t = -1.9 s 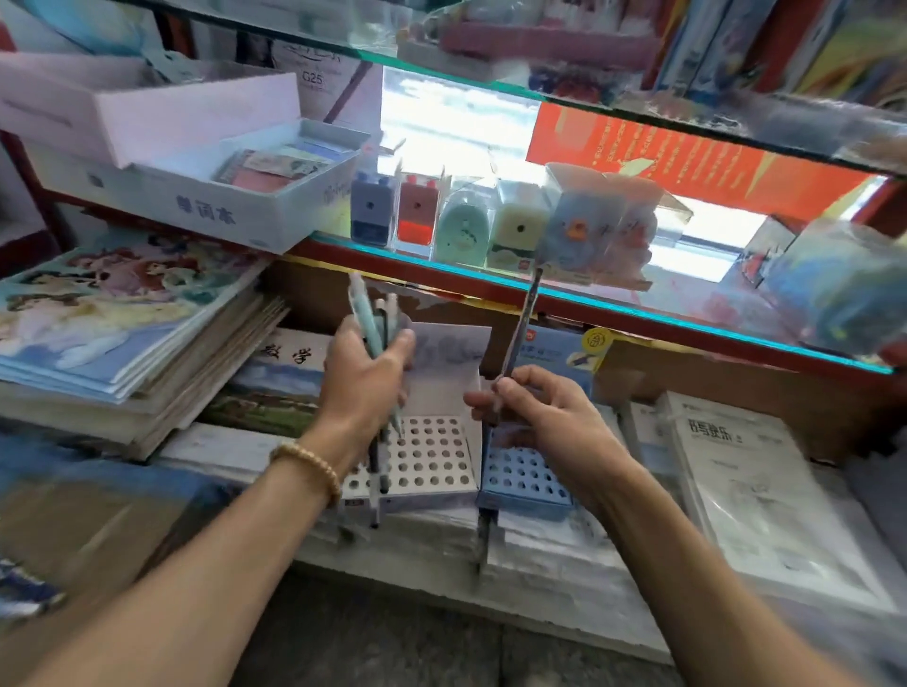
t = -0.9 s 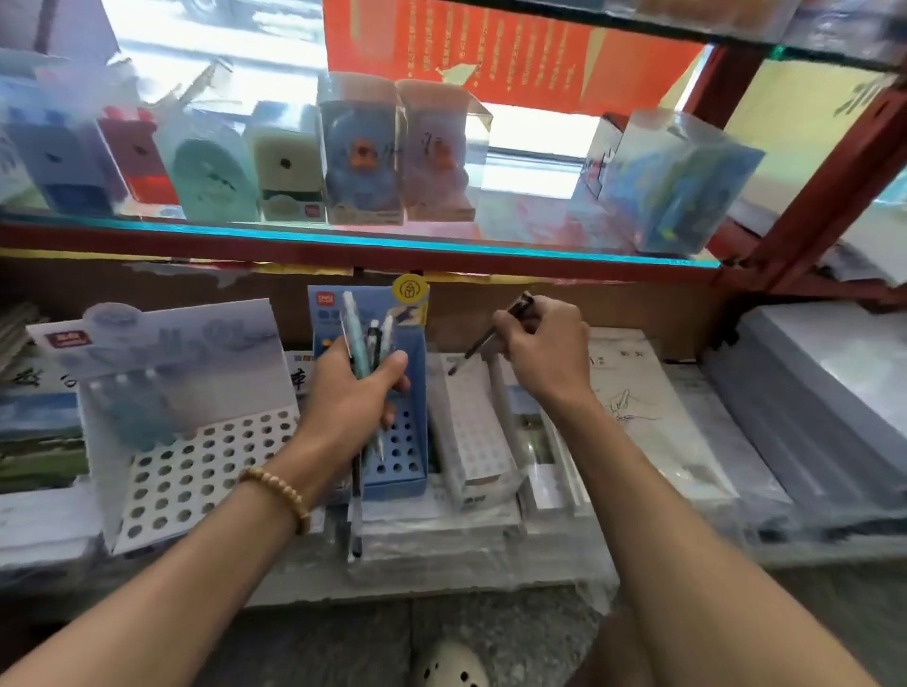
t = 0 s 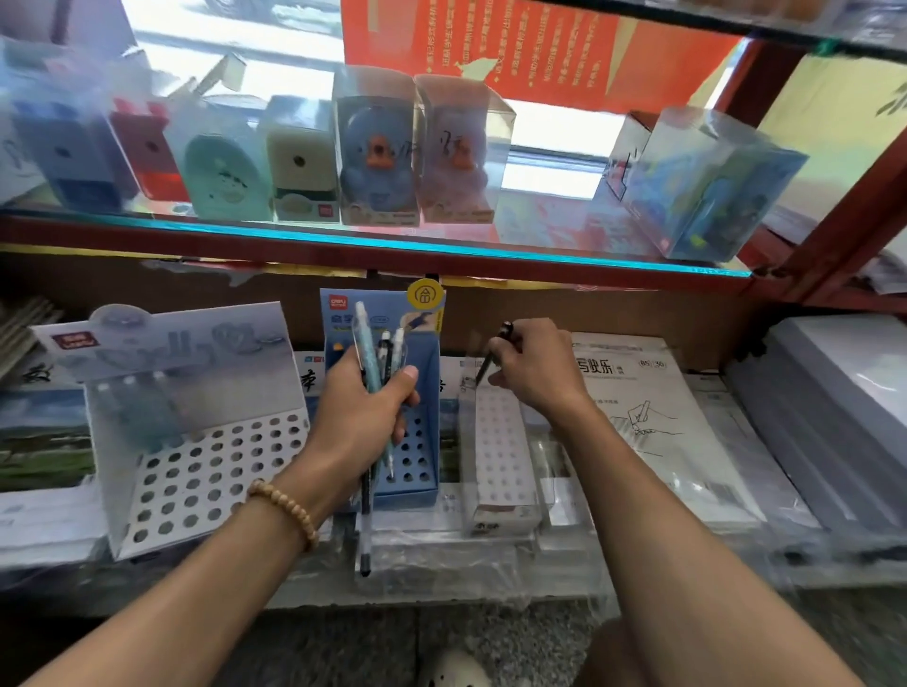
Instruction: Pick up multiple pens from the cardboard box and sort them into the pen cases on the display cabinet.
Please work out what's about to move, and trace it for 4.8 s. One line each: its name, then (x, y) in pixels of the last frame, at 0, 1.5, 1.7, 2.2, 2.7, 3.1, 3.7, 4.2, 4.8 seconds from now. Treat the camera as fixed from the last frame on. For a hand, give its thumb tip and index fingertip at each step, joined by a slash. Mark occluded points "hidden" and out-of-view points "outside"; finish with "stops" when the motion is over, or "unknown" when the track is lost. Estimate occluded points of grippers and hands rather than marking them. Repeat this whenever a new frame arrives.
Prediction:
bunch of teal, white and black pens: (374, 404) (208, 483) (114, 483) outside outside outside outside outside outside
black gel pen: (492, 354) hidden (468, 368) stops
teal pen: hidden (297, 371) (235, 351) (141, 398) (122, 413) (121, 428) hidden hidden hidden
teal pen: hidden hidden hidden hidden hidden hidden (21, 448) (102, 398) (132, 411)
left hand: (409, 362)/(405, 362) (261, 400)/(281, 403) (175, 397)/(191, 407) outside outside outside (93, 470)/(86, 458) (32, 436)/(104, 483) outside
right hand: (490, 337)/(487, 347) (325, 307)/(327, 305) (271, 295)/(276, 285) (148, 363)/(143, 353) (119, 391)/(114, 378) (113, 420)/(113, 414) outside/(30, 428) (110, 352)/(114, 353) (131, 380)/(127, 365)

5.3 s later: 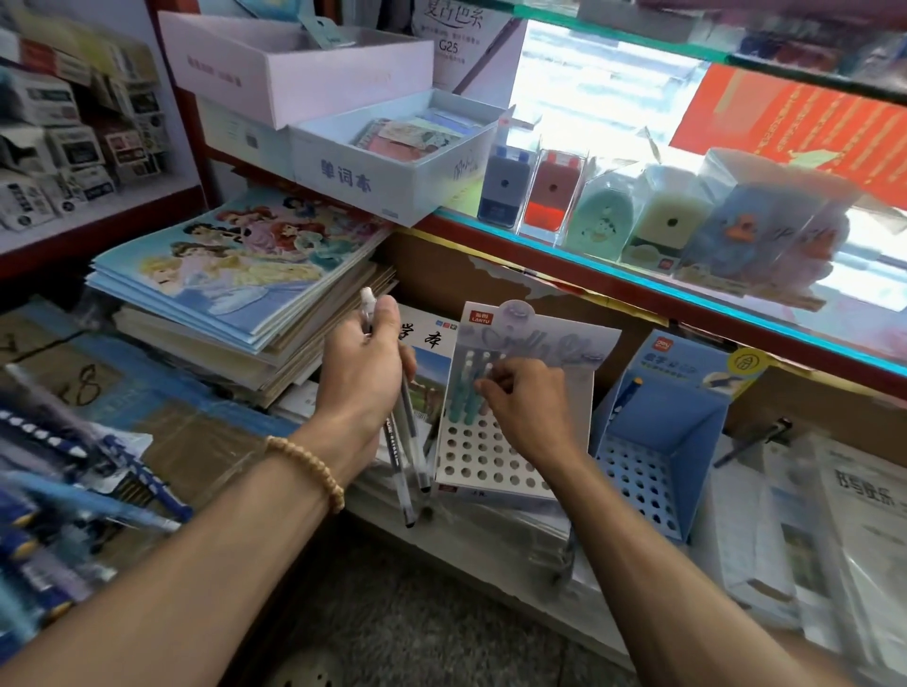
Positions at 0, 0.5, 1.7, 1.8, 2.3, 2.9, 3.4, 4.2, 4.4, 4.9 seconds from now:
bunch of teal, white and black pens: (388, 411) (398, 417) (661, 484) (669, 482) (676, 475) (670, 466) (663, 466) hidden hidden hidden
black gel pen: hidden (442, 414) (831, 416) (842, 429) (832, 443) (779, 442) (765, 456) (768, 446) stops
white pen: hidden hidden (643, 480) (649, 470) (667, 463) (670, 458) (665, 464) (608, 393) (583, 370) (536, 377)
black gel pen: hidden hidden hidden hidden hidden hidden hidden (596, 420) (509, 366) (435, 419)
left hand: (381, 290)/(405, 328) (397, 296)/(415, 320) (716, 409)/(710, 462) (729, 409)/(721, 457) (725, 405)/(721, 443) (730, 403)/(725, 438) (736, 413)/(708, 445) (635, 431)/(631, 452) (533, 344)/(530, 385) (448, 293)/(439, 356)
right hand: (480, 377)/(479, 381) (445, 392)/(452, 412) outside outside (885, 418)/(879, 418) (807, 422)/(801, 418) (797, 411)/(794, 410) (653, 379)/(651, 373) (633, 349)/(635, 343) (556, 354)/(556, 346)

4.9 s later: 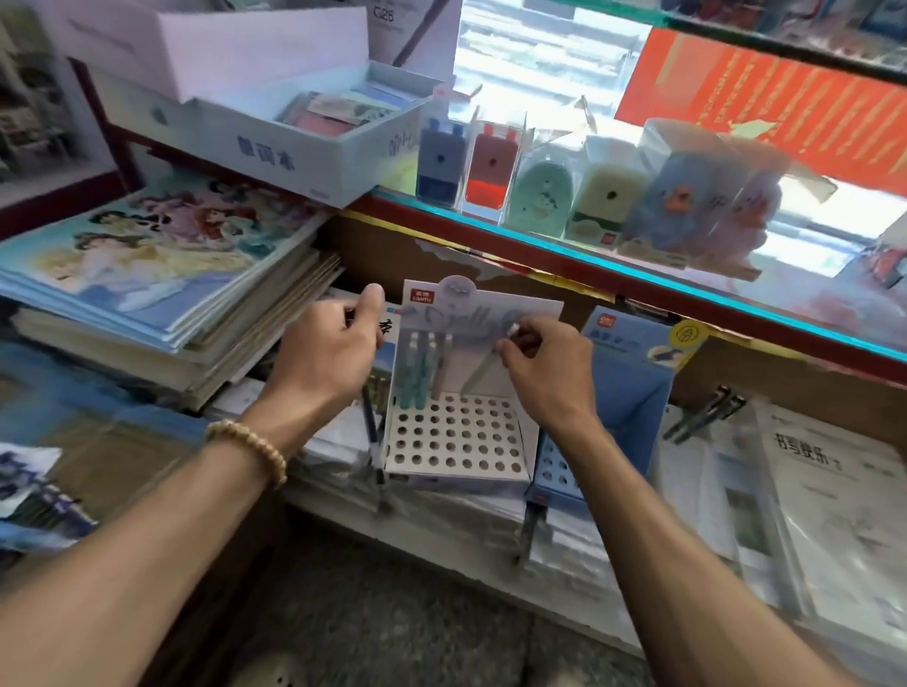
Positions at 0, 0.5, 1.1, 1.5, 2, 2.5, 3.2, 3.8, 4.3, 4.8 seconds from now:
white pen: (489, 360) (475, 370) (494, 375) (509, 379) (533, 385) (533, 385) (533, 385) (533, 385) (533, 385) hidden
black gel pen: (368, 411) (382, 386) (410, 383) (560, 357) (804, 380) (804, 407) (755, 407) (724, 425) hidden hidden
left hand: (376, 276)/(374, 344) (389, 294)/(384, 348) (410, 291)/(409, 342) (523, 365)/(519, 379) (691, 429)/(705, 448) (729, 546)/(722, 484) (718, 537)/(710, 485) (721, 529)/(707, 485) (580, 485)/(572, 475) outside
right hand: (501, 335)/(501, 327) (480, 351)/(484, 345) (440, 350)/(442, 350) (548, 363)/(541, 358) (829, 342)/(841, 342) (796, 382)/(805, 381) (748, 386)/(757, 388) (734, 387)/(747, 378) (600, 301)/(614, 286) (13, 297)/(56, 273)

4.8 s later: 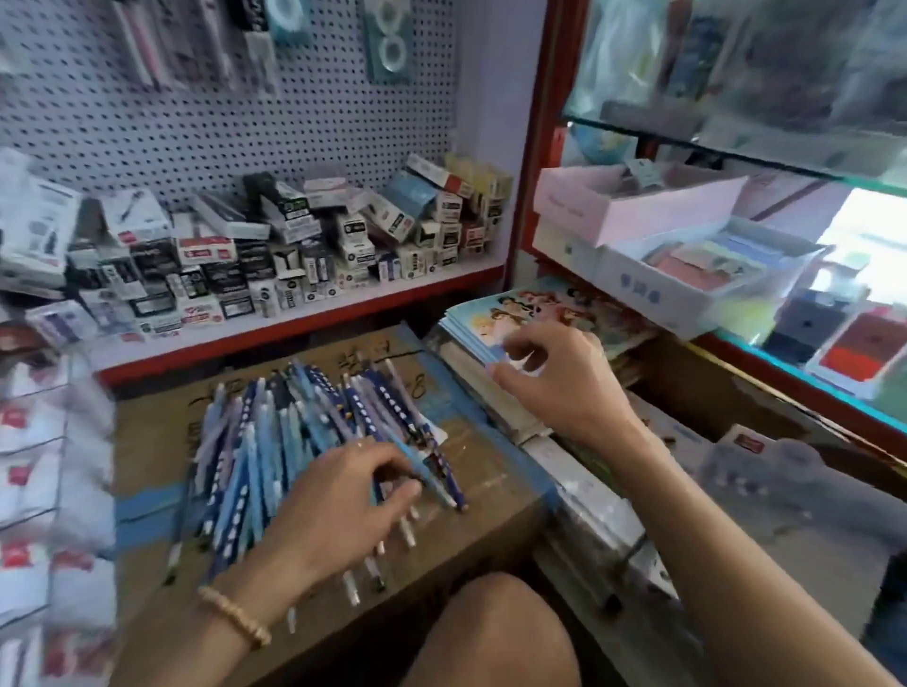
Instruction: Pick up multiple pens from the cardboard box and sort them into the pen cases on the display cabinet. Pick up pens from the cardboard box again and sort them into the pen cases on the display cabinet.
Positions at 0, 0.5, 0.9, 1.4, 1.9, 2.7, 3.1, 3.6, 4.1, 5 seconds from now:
pile of assorted pens: (305, 446) (288, 471) (289, 475) (287, 467) (289, 473) (249, 455) (195, 441) stops
bunch of blue pens: hidden hidden hidden hidden (207, 458) (173, 449) (199, 406) (266, 358) (407, 372) (623, 425)
light blue pen: hidden hidden hidden hidden (248, 367) (236, 381) (270, 320) (309, 256) (443, 235) (781, 420)
pink pen: hidden hidden hidden hidden hidden hidden (321, 404) (331, 367) (434, 364) (652, 425)
left hand: (424, 480)/(418, 470) (343, 526)/(296, 498) (286, 468)/(193, 441) (261, 478)/(194, 450) (228, 478)/(181, 449) (182, 465)/(154, 444) (211, 404)/(197, 383) (294, 328)/(287, 331) (445, 327)/(445, 354) (685, 396)/(684, 392)
right hand: (490, 361)/(504, 351) (347, 472)/(377, 406) (314, 456)/(352, 390) (296, 439)/(323, 387) (241, 371)/(271, 359) (259, 392)/(258, 396) (283, 333)/(276, 337) (325, 263)/(312, 262) (455, 244)/(445, 244) (731, 425)/(731, 429)

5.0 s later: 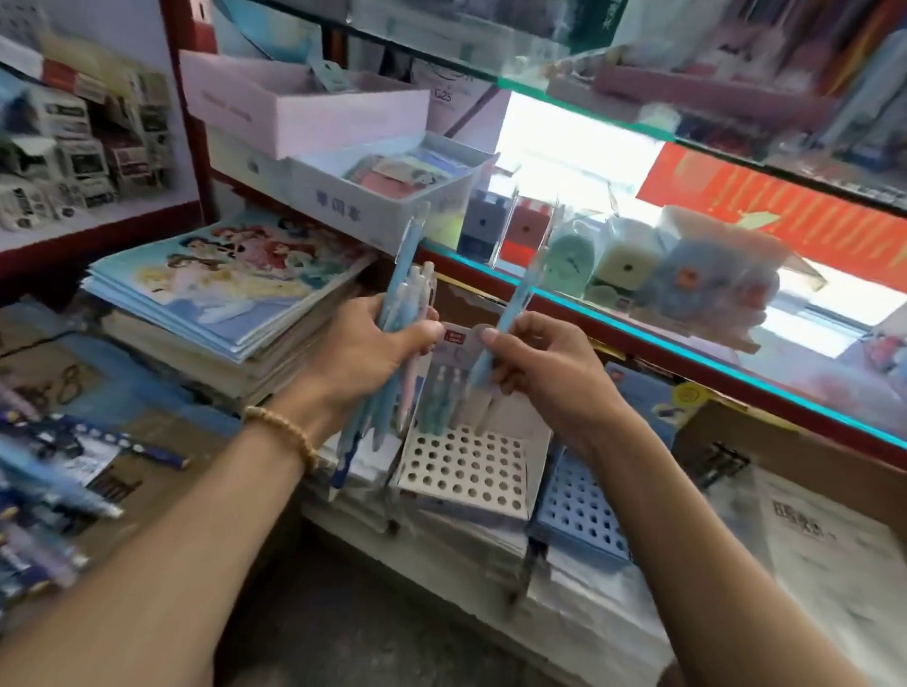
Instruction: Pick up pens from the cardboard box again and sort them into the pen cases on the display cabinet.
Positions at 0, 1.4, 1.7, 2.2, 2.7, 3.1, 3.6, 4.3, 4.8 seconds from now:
bunch of blue pens: (385, 361) (388, 399) (412, 416) (417, 419) (424, 424) (410, 416) (365, 408) (379, 414) (399, 440)
light blue pen: (506, 323) (546, 386) (555, 417) (533, 422) (528, 427) stops
pink pen: (414, 354) (417, 402) (444, 414) (449, 415) (462, 429) (496, 386) (500, 399) (482, 404) (504, 413)
left hand: (440, 318)/(439, 314) (436, 374)/(432, 379) (465, 390)/(462, 388) (473, 391)/(470, 387) (486, 404)/(481, 400) (471, 387)/(468, 388) (431, 370)/(423, 373) (443, 384)/(439, 385) (472, 420)/(464, 423)
right hand: (481, 338)/(484, 343) (563, 360)/(568, 362) (567, 389)/(564, 391) (543, 400)/(541, 394) (526, 379)/(528, 389) (519, 370)/(514, 368) (512, 377)/(505, 375) (491, 388)/(484, 389) (497, 345)/(492, 350)

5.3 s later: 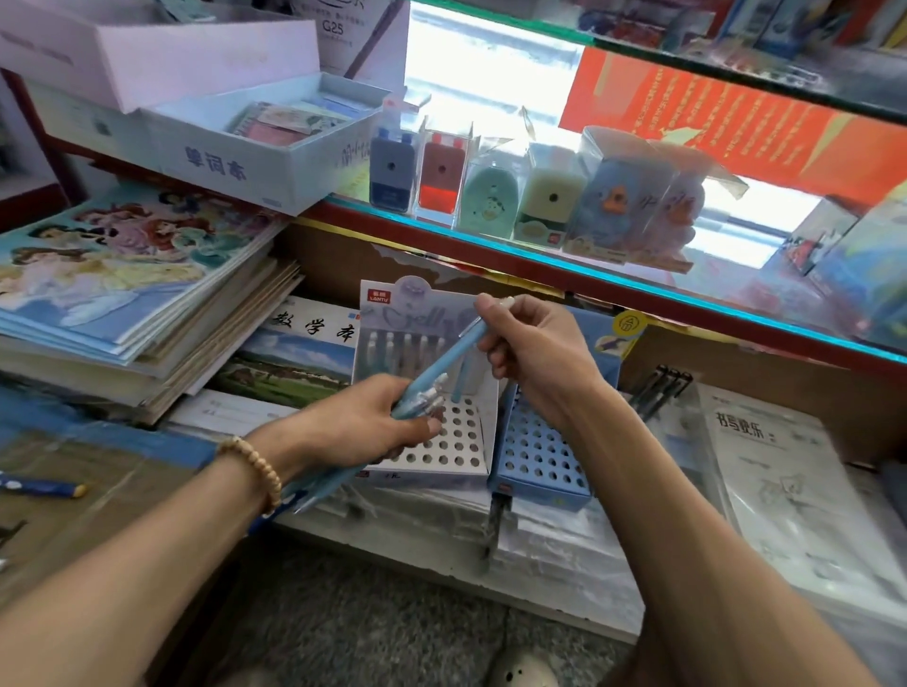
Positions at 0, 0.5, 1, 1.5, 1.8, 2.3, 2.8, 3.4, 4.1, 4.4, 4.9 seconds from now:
bunch of blue pens: (366, 442) (365, 426) (356, 422) (353, 413) (358, 414) (366, 414) (351, 427) (356, 414) (358, 427) (358, 439) (373, 436)
light blue pen: (453, 354) (511, 352) (496, 367) (487, 372) (481, 374) (482, 376) (483, 379) hidden hidden hidden hidden
light blue pen: hidden hidden hidden hidden hidden (393, 409) (488, 363) (471, 376) (460, 387) stops
light blue pen: hidden hidden hidden hidden hidden hidden hidden hidden (397, 396) (456, 348) (490, 336)
left hand: (446, 419)/(442, 421) (433, 381)/(432, 394) (415, 357)/(416, 377) (411, 349)/(413, 367) (420, 352)/(417, 366) (441, 374)/(439, 374) (411, 338)/(408, 374) (391, 311)/(413, 358) (423, 339)/(436, 371) (433, 355)/(453, 395) (425, 341)/(446, 383)
right hand: (477, 301)/(480, 322) (536, 331)/(548, 319) (510, 336)/(512, 317) (498, 344)/(498, 339) (488, 348)/(488, 345) (434, 348)/(429, 357) (517, 323)/(514, 329) (483, 347)/(481, 343) (438, 327)/(435, 348) (496, 310)/(475, 308) (535, 309)/(537, 298)

